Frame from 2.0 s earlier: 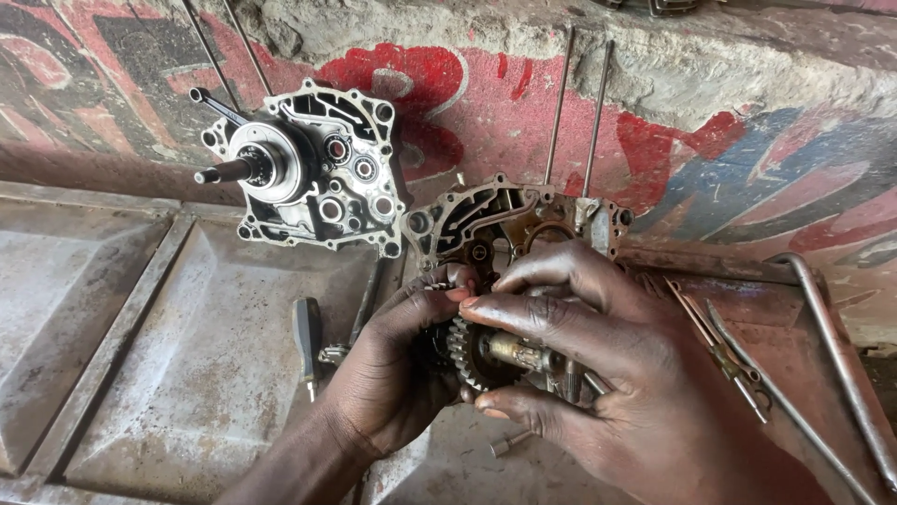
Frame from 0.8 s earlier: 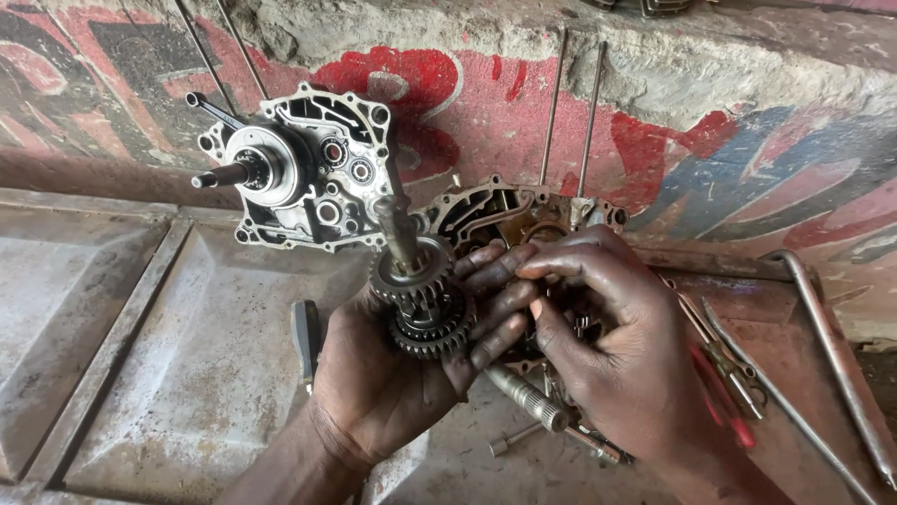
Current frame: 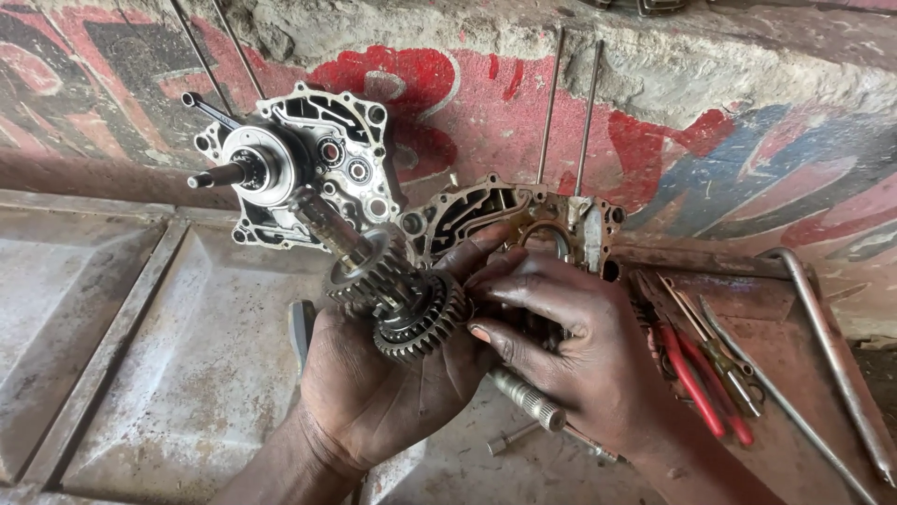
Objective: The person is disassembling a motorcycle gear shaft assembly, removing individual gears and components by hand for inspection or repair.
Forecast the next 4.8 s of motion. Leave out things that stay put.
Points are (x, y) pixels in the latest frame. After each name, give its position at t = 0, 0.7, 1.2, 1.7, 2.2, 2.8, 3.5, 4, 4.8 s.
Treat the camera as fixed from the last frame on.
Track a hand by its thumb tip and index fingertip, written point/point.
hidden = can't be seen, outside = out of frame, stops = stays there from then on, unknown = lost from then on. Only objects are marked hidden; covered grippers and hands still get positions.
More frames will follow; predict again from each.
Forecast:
gear shaft with large end gear: (395, 292) (454, 298) (467, 316) (470, 317) (471, 322) (476, 325) (473, 325) (470, 322) (372, 251)
left hand: (390, 235)/(495, 237) (433, 282)/(467, 271) (462, 281)/(468, 279) (466, 281)/(465, 287) (479, 285)/(464, 305) (490, 293)/(469, 310) (487, 300)/(466, 311) (473, 280)/(469, 300) (323, 213)/(386, 192)
right hand: (468, 325)/(468, 301) (562, 292)/(559, 278) (521, 334)/(518, 254) (520, 343)/(510, 292) (516, 343)/(518, 309) (513, 356)/(512, 314) (522, 353)/(517, 312) (519, 338)/(508, 316) (599, 250)/(583, 236)

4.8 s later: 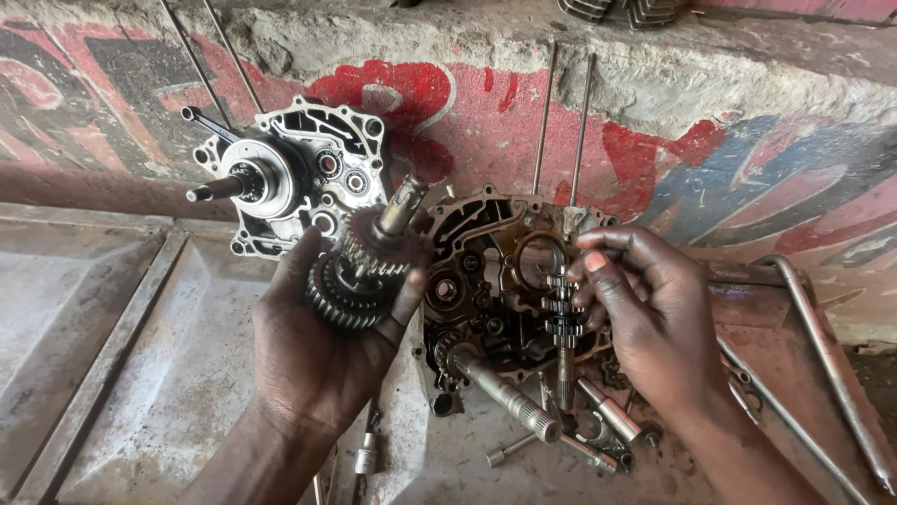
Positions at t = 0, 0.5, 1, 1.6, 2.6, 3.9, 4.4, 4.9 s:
gear shaft with large end gear: (366, 264) (362, 267) (393, 266) (387, 274) (396, 298) (452, 329) (446, 344) (452, 358)
long splined shaft with small gears: (563, 320) (563, 320) (563, 320) (563, 320) (570, 309) (556, 298) (508, 311) (515, 314)
left hand: (317, 227)/(379, 205) (293, 225)/(374, 193) (291, 246)/(397, 197) (293, 229)/(423, 229) (344, 231)/(440, 254) (470, 309)/(477, 249) (461, 284)/(484, 259) (472, 304)/(490, 254)
right hand: (590, 261)/(574, 247) (591, 259)/(574, 245) (591, 258)/(577, 247) (600, 257)/(588, 242) (549, 311)/(575, 251) (540, 340)/(554, 234) (497, 347)/(527, 262) (500, 349)/(507, 288)

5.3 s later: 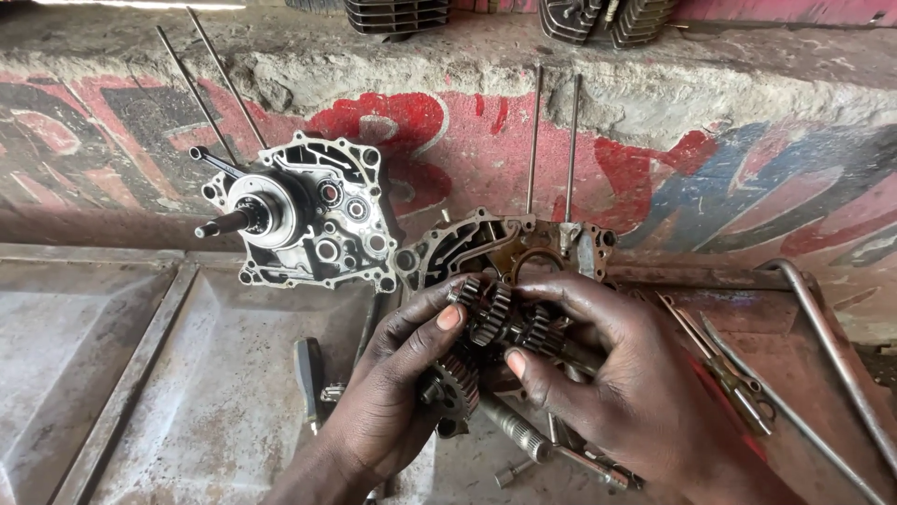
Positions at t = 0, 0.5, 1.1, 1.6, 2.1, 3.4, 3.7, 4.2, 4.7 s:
gear shaft with large end gear: (451, 377) (445, 363) (447, 366) (457, 382) (456, 396) (447, 372) (445, 374) (442, 359) (441, 349)
long splined shaft with small gears: (521, 328) (525, 324) (529, 325) (525, 322) (530, 332) (538, 332) (542, 336) (531, 343) (538, 347)
left hand: (459, 314)/(482, 280) (445, 297)/(484, 299) (448, 299)/(490, 289) (481, 328)/(488, 270) (496, 340)/(503, 278) (473, 323)/(467, 309) (474, 327)/(469, 310) (475, 335)/(472, 313) (477, 334)/(477, 317)
right hand: (515, 357)/(508, 288) (521, 357)/(518, 283) (519, 356)/(516, 280) (524, 360)/(513, 274) (534, 366)/(515, 291) (533, 360)/(507, 291) (538, 362)/(510, 294) (547, 362)/(513, 309) (545, 371)/(507, 305)

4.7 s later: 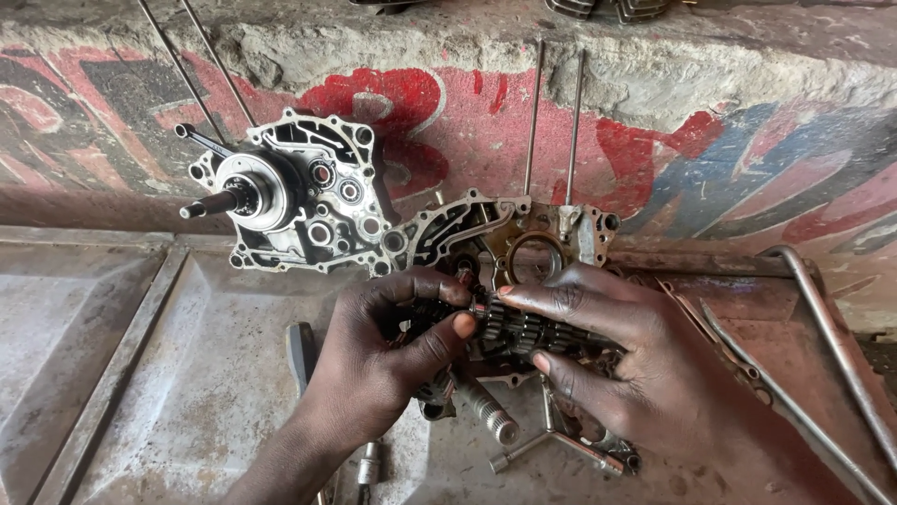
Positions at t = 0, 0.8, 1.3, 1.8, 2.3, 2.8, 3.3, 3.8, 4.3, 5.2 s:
gear shaft with large end gear: (432, 334) (430, 337) (429, 346) (431, 340) (431, 337) (430, 333) (431, 368) (415, 311) (440, 288) (567, 295)
long splined shaft with small gears: (533, 332) (531, 336) (527, 333) (537, 330) (529, 338) (533, 336) (526, 347) (577, 296) (567, 290) (636, 276)
left hand: (469, 318)/(470, 302) (470, 325)/(470, 300) (471, 317)/(477, 298) (470, 324)/(470, 300) (482, 330)/(476, 313) (479, 331)/(471, 309) (474, 332)/(476, 304) (357, 275)/(418, 257) (365, 231)/(482, 254) (546, 222)/(594, 287)
right hand: (539, 357)/(501, 289) (540, 359)/(500, 293) (543, 353)/(506, 297) (533, 356)/(502, 289) (546, 352)/(512, 297) (537, 360)/(508, 298) (505, 373)/(469, 306) (598, 283)/(581, 243) (568, 334)/(573, 251) (658, 324)/(630, 215)

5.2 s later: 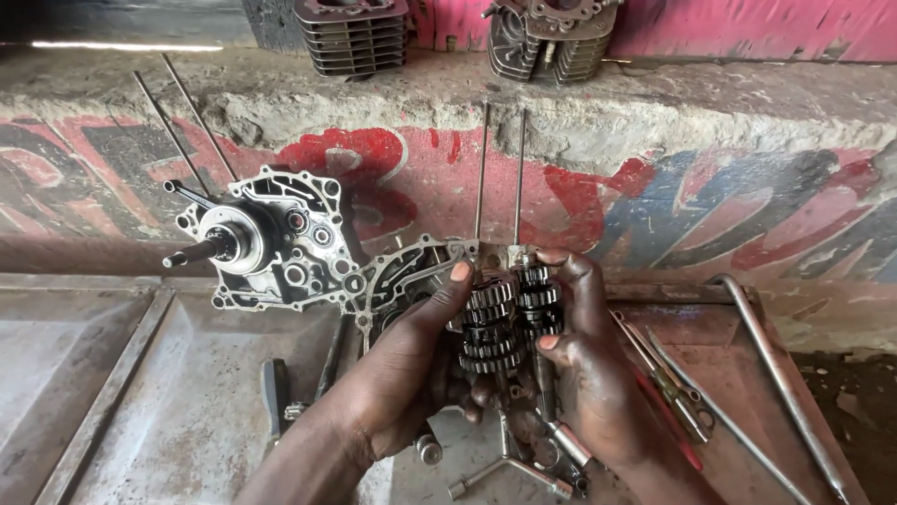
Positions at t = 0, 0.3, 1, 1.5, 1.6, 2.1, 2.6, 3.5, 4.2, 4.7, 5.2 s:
long splined shaft with small gears: (540, 311) (548, 319) (546, 330) (545, 323) (544, 320) (545, 320) (538, 319) (532, 320) (523, 308) (519, 314) (521, 317)
left hand: (466, 268)/(513, 321) (470, 266)/(514, 322) (479, 274)/(518, 301) (466, 269)/(517, 321) (459, 263)/(516, 333) (472, 272)/(516, 312) (466, 267)/(513, 317) (461, 264)/(505, 306) (450, 256)/(503, 307) (447, 259)/(499, 309) (440, 268)/(495, 335)
right hand: (552, 352)/(538, 259) (578, 305)/(553, 264) (610, 291)/(544, 275) (560, 311)/(544, 264) (558, 307)/(544, 265) (547, 312)/(539, 269) (579, 336)/(535, 263) (560, 338)/(528, 257) (543, 332)/(535, 253) (535, 340)/(529, 255) (524, 348)/(528, 258)

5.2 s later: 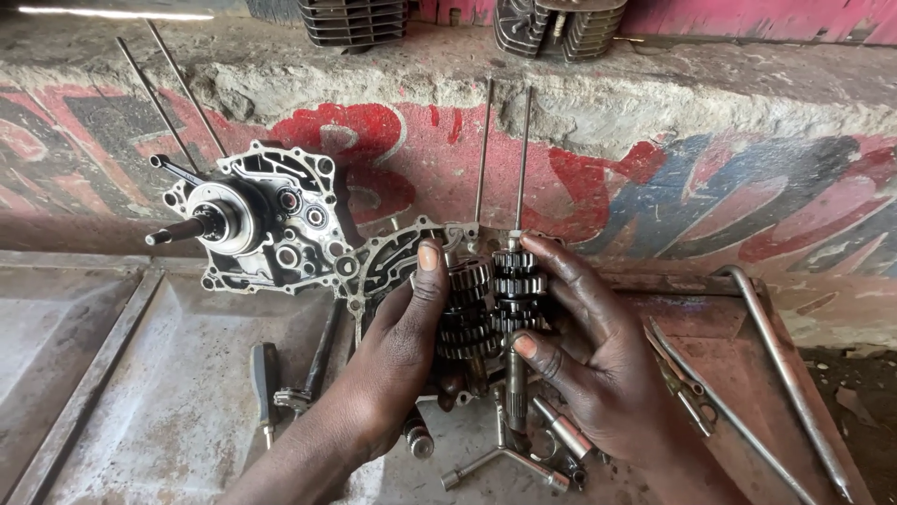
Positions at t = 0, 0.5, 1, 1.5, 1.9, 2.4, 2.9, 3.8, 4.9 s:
gear shaft with large end gear: (467, 311) (466, 314) (461, 312) (458, 309) (453, 313) (442, 317) (437, 317) (447, 310) (441, 311)
long splined shaft with small gears: (517, 304) (516, 307) (511, 304) (508, 304) (510, 307) (494, 314) (489, 319) (498, 314) (487, 314)
left hand: (430, 250)/(489, 323) (440, 248)/(486, 322) (430, 241)/(490, 308) (421, 241)/(480, 314) (418, 235)/(491, 291) (395, 236)/(485, 260) (397, 238)/(489, 266) (404, 247)/(475, 268) (408, 244)/(473, 281)
right hand: (519, 338)/(526, 241) (509, 346)/(524, 245) (509, 342)/(537, 253) (510, 338)/(537, 261) (506, 346)/(533, 276) (493, 352)/(518, 253) (484, 356)/(522, 301) (493, 354)/(532, 295) (482, 354)/(521, 296)

